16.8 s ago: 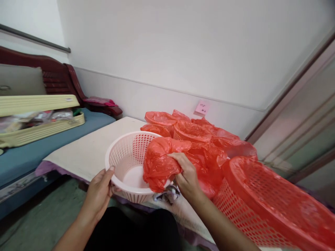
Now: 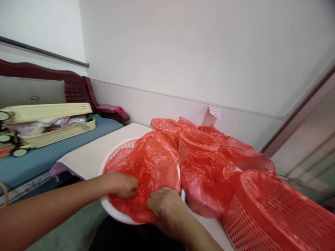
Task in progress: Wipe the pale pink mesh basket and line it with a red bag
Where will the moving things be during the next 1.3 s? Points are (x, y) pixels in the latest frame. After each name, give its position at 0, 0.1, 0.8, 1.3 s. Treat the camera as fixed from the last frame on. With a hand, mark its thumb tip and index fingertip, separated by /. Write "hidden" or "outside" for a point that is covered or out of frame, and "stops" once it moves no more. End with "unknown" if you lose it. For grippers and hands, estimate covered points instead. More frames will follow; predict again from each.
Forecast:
pale pink mesh basket: (140, 183) (140, 181) (136, 175) (135, 176)
red plastic bag: (144, 174) (145, 174) (141, 168) (138, 169)
left hand: (140, 190)/(132, 192) (136, 188)/(130, 193) (120, 195)/(116, 200) (120, 199)/(117, 203)
right hand: (149, 216)/(152, 213) (150, 214)/(153, 210) (175, 197)/(162, 182) (169, 166)/(172, 154)

